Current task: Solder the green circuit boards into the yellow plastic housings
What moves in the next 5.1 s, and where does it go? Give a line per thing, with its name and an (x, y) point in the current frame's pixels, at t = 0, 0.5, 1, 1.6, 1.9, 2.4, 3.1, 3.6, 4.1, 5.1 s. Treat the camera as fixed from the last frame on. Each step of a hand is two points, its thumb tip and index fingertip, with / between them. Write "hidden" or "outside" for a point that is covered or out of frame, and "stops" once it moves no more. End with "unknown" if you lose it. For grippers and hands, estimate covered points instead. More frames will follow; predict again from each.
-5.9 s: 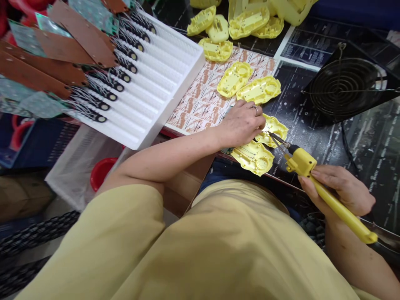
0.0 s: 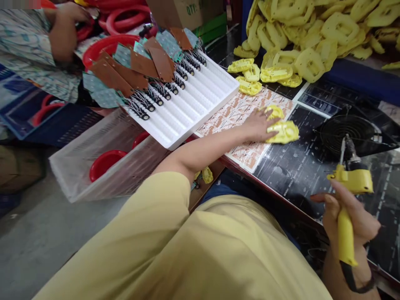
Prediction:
yellow soldering gun: (353, 182) (312, 172) (313, 170) (310, 168) (311, 172) (316, 172) (311, 153) (321, 155) (331, 167) (339, 221)
yellow plastic housing: (274, 114) (277, 147) stops
yellow plastic housing: (282, 133) (282, 172) (283, 173) (281, 172) (281, 178) (281, 178) (280, 177) (280, 177) (281, 173) (282, 176)
yellow plastic housing: (249, 86) (249, 86) (282, 121) (283, 117) (282, 130) (278, 128) stops
yellow plastic housing: (252, 73) (253, 75) (282, 105) (272, 110) stops
yellow plastic housing: (241, 66) (249, 64) (268, 93) stops
green circuit board: hidden hidden hidden hidden hidden hidden (270, 152) (280, 163) (268, 151) (250, 162)
left hand: (277, 134)/(279, 119) (258, 68)/(252, 56) (279, 116)/(284, 101) (273, 128)/(278, 124) (274, 138)/(276, 135) (175, 62)/(164, 46) (268, 179)/(267, 183) (269, 154)/(272, 150) (297, 151)/(281, 149) (272, 170)/(271, 173)
right hand: (322, 191)/(325, 177) (286, 184)/(290, 175) (286, 184)/(292, 176) (288, 184)/(292, 173) (283, 191)/(290, 175) (291, 183)/(298, 170) (283, 169)/(287, 169) (288, 166)/(298, 170) (287, 182)/(299, 176) (334, 232)/(347, 219)

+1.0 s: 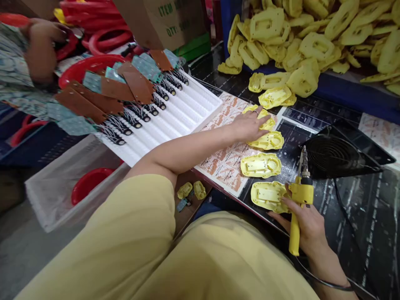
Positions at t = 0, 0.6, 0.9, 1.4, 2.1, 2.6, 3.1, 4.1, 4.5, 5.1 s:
yellow soldering gun: (302, 193) (298, 192) (300, 196) (303, 199) (294, 183) (305, 185) (317, 195) (331, 256) (307, 241) (319, 238)
yellow plastic housing: (271, 196) (269, 196) (269, 202) (268, 205) (264, 209) (264, 209) (267, 200) (269, 205) stops
yellow plastic housing: (267, 141) (268, 136) (267, 151) (263, 147) stops
yellow plastic housing: (267, 122) (257, 129) stops
green circuit board: hidden hidden hidden hidden (239, 210) (255, 216) (232, 203) (228, 190) stops
left hand: (264, 133)/(269, 117) (260, 145)/(266, 139) (261, 157)/(264, 152) (154, 85)/(143, 69) (250, 216)/(251, 216) (252, 181)/(257, 174) (278, 183)/(264, 176) (260, 192)/(260, 195) stops
right hand: (275, 207)/(280, 200) (277, 207)/(279, 198) (273, 214)/(278, 200) (280, 207)/(284, 199) (267, 200)/(272, 198) (273, 196)/(284, 199) (274, 210)/(286, 205) (327, 270)/(339, 253) (302, 258)/(313, 258) unknown

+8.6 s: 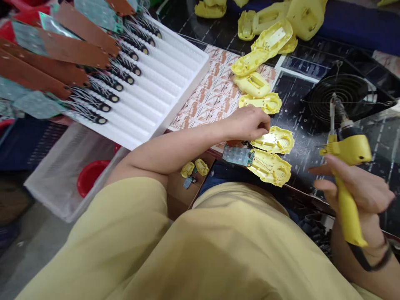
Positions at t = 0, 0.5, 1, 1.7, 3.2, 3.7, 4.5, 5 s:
yellow soldering gun: (349, 150) (324, 159) (319, 153) (327, 160) hidden hidden (285, 86) (313, 117)
yellow plastic housing: (261, 103) (261, 103) (261, 103) (261, 103) (261, 103) (261, 103) (263, 107) (274, 125)
brown-backed circuit board: (234, 143) (239, 146) (238, 146) (238, 146) hidden (243, 142) stops
green circuit board: hidden hidden hidden hidden hidden outside outside (240, 114)
left hand: (261, 131)/(264, 135) (259, 136)/(263, 139) (260, 137)/(263, 139) (260, 137)/(262, 139) (265, 138)/(266, 144) (165, 31)/(163, 35) (175, 4)/(200, 46) (263, 109)/(265, 109)
right hand: (310, 178)/(319, 160) (321, 168)/(337, 157) (315, 166)/(329, 164) (324, 170)/(337, 163) unknown

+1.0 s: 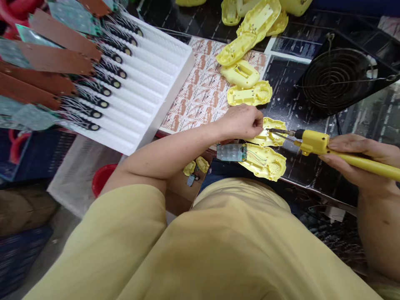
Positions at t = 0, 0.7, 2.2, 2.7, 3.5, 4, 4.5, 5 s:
yellow soldering gun: (314, 142) (323, 149) hidden hidden (275, 71) (307, 103) (327, 136) (308, 143)
yellow plastic housing: (249, 94) (249, 94) (249, 94) (249, 94) (254, 97) (266, 116) (271, 116) (271, 116)
green circuit board: hidden hidden hidden outside outside (222, 105) (230, 95) (231, 98)
left hand: (253, 130)/(256, 132) (252, 130)/(256, 132) (258, 130)/(260, 136) (140, 25)/(140, 30) outside/(172, 36) (253, 99)/(256, 99) (260, 114)/(266, 115) (258, 115)/(264, 118)
right hand: (311, 157)/(325, 153) (321, 160)/(334, 152) unknown

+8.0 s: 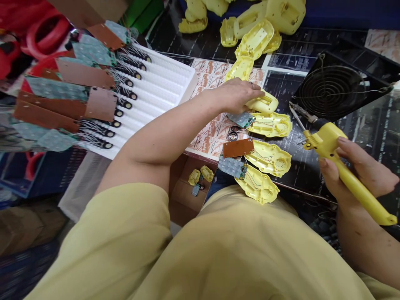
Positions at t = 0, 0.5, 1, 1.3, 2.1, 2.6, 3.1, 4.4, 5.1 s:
yellow soldering gun: (327, 140) (367, 142) (383, 155) (383, 155) (314, 134) (334, 138) (297, 144) (302, 149) (312, 148)
yellow plastic housing: (269, 157) (269, 157) (209, 159) hidden hidden hidden hidden hidden hidden
yellow plastic housing: (258, 184) (258, 184) (210, 174) hidden hidden hidden hidden hidden hidden
yellow plastic housing: (270, 125) (270, 125) (204, 132) hidden hidden hidden hidden hidden hidden
yellow plastic housing: (262, 102) (252, 73) (252, 73) (252, 73) (256, 133) (267, 124) (272, 130) (260, 132) (260, 132)
yellow plastic housing: (239, 71) (239, 71) (239, 71) (239, 71) (241, 152) (265, 151) (265, 157) (268, 158) (269, 159)
yellow plastic housing: (255, 41) (255, 41) (255, 41) (255, 41) (255, 41) (255, 41) (255, 41) (257, 99) (251, 107)
green circuit board: (240, 119) (240, 119) (178, 137) hidden hidden hidden hidden hidden hidden
left hand: (246, 112)/(260, 102) (261, 125)/(274, 96) (194, 171)/(206, 155) (192, 168)/(199, 164) (242, 138)/(254, 130) (266, 136)/(266, 122) (269, 140)/(275, 128) (253, 102)/(256, 91) (95, 59)/(94, 50)
right hand: (316, 157)/(346, 137) (349, 163)/(387, 143) (363, 182)/outside (351, 172)/outside (286, 154)/(286, 151) (296, 158)/(298, 154) (273, 168)/(274, 160) (281, 168)/(280, 160) (285, 164)/(291, 153)

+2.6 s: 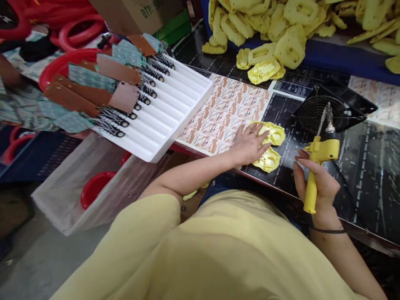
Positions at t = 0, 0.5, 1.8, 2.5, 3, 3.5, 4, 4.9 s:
yellow soldering gun: (324, 150) (294, 154) (298, 158) (306, 158) (302, 158) (298, 157) (293, 152) (293, 155)
yellow plastic housing: (270, 133) (274, 138) (264, 139) stops
yellow plastic housing: (264, 71) (264, 71) (262, 113) (258, 118) stops
green circuit board: hidden hidden hidden hidden hidden (179, 100) (230, 127) (218, 122)
green circuit board: hidden hidden hidden hidden hidden (182, 90) (223, 119) (216, 127)
left hand: (267, 145)/(267, 133) (269, 149)/(275, 140) (257, 116)/(260, 107) (131, 62)/(131, 56) (137, 57)/(139, 63) (180, 70)/(178, 78) (232, 97)/(229, 102) (234, 118)/(236, 119)
right hand: (292, 166)/(294, 162) (272, 174)/(273, 166) (278, 175)/(278, 166) (282, 172)/(288, 160) unknown

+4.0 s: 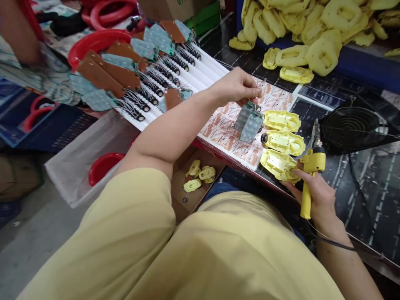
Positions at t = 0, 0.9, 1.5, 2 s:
yellow soldering gun: (313, 162) (312, 164) (351, 170) hidden
green circuit board: (251, 127) (238, 120) stops
green circuit board: (244, 117) (234, 124) (250, 160) (247, 143)
left hand: (257, 96)/(255, 101) (254, 118)/(255, 119) (276, 157)/(277, 160) (275, 158)/(274, 162)
right hand: (288, 180)/(290, 172) (286, 180)/(289, 173) (307, 182)/(314, 179) unknown

